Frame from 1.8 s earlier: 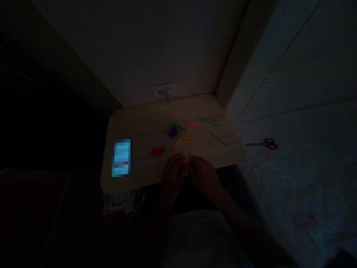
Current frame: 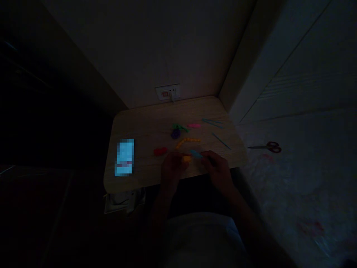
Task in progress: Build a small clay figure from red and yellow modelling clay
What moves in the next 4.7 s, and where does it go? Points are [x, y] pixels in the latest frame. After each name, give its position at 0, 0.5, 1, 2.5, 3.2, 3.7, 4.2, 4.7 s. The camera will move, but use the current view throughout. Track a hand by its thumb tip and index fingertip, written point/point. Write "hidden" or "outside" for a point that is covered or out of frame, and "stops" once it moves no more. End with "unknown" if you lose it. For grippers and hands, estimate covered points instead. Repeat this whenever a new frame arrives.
light blue plastic clay knife: [197, 155] [197, 156] [190, 160] [189, 159] [198, 152] [196, 158] stops
right hand: [202, 158]/[199, 158] [201, 154]/[202, 159] [193, 157]/[196, 160] [192, 155]/[194, 156] [207, 155]/[201, 152] [205, 166]/[198, 162] [203, 174]/[191, 162] [205, 171]/[195, 160]

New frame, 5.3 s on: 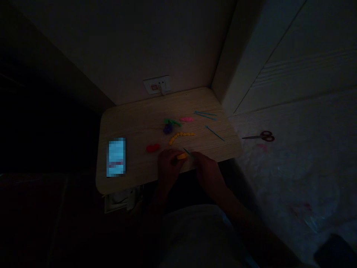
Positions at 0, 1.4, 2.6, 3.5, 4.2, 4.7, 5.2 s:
right hand: [198, 162]/[189, 155] [195, 162]/[189, 160] [193, 162]/[186, 159] [193, 163]/[187, 163] [195, 159]/[190, 155] [192, 159]/[186, 156] [189, 162]/[182, 161]

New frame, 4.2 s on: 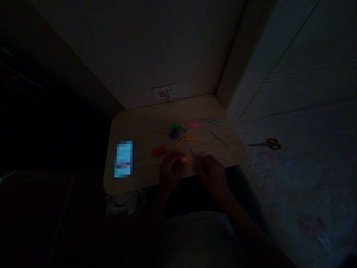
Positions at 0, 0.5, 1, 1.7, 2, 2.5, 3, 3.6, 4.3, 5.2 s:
light blue plastic clay knife: [194, 155] [190, 156] [189, 160] [193, 154] [192, 153] [191, 153] [192, 153] [192, 152] [191, 157] [189, 161]
left hand: [183, 162]/[185, 156] [184, 159]/[186, 154] [183, 160]/[185, 156] [184, 158]/[186, 151] [183, 161]/[185, 152] [158, 165]/[152, 153] [134, 158]/[124, 151] [186, 162]/[186, 153] [184, 160]/[187, 156] [184, 160]/[187, 160]
right hand: [200, 164]/[194, 160] [197, 164]/[191, 161] [193, 167]/[187, 165] [199, 161]/[194, 158] [197, 161]/[193, 157] [196, 160]/[193, 157] [197, 160]/[194, 157] [197, 159]/[195, 156] [195, 165]/[191, 163] [192, 169]/[185, 163]

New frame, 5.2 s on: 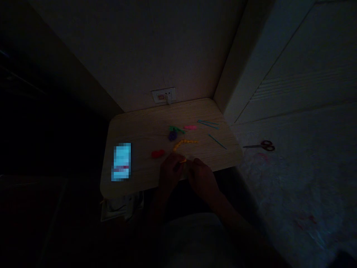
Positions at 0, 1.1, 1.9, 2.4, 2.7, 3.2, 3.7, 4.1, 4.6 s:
light blue plastic clay knife: [187, 163] [189, 159] [191, 157] [191, 154] [189, 148] stops
left hand: [183, 162]/[186, 162] [183, 161]/[185, 159] [181, 157]/[180, 154] [184, 160]/[184, 155] stops
right hand: [191, 171]/[184, 165] [192, 166]/[187, 156] [195, 164]/[190, 159] [197, 161]/[191, 158] [194, 154]/[189, 152] [192, 155]/[194, 158] [194, 151]/[197, 159] [196, 149]/[193, 151] [196, 151]/[192, 149]

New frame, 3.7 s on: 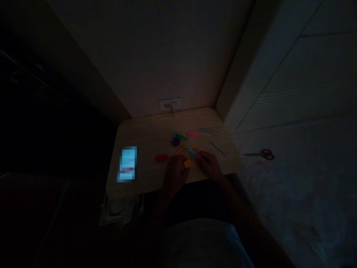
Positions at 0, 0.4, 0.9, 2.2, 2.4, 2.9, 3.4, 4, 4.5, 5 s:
light blue plastic clay knife: [192, 153] [193, 153] [194, 154] [191, 164] [190, 164] [190, 165] [190, 163] stops
right hand: [197, 156]/[199, 163] [198, 154]/[195, 157] [199, 156]/[194, 154] [196, 161]/[194, 162] [195, 161]/[194, 162] [194, 162]/[193, 163] [196, 160]/[193, 161] stops

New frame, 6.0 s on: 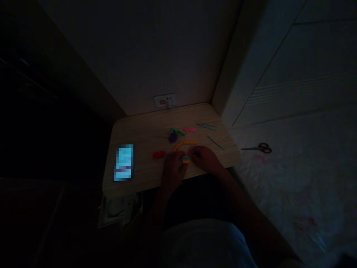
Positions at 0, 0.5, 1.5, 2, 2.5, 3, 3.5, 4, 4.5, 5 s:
light blue plastic clay knife: [187, 159] [188, 155] [193, 150] [189, 153] [183, 161] stops
right hand: [192, 155]/[190, 156] [192, 152]/[190, 154] [199, 148]/[198, 151] [195, 151]/[194, 153] [186, 159]/[186, 159] stops

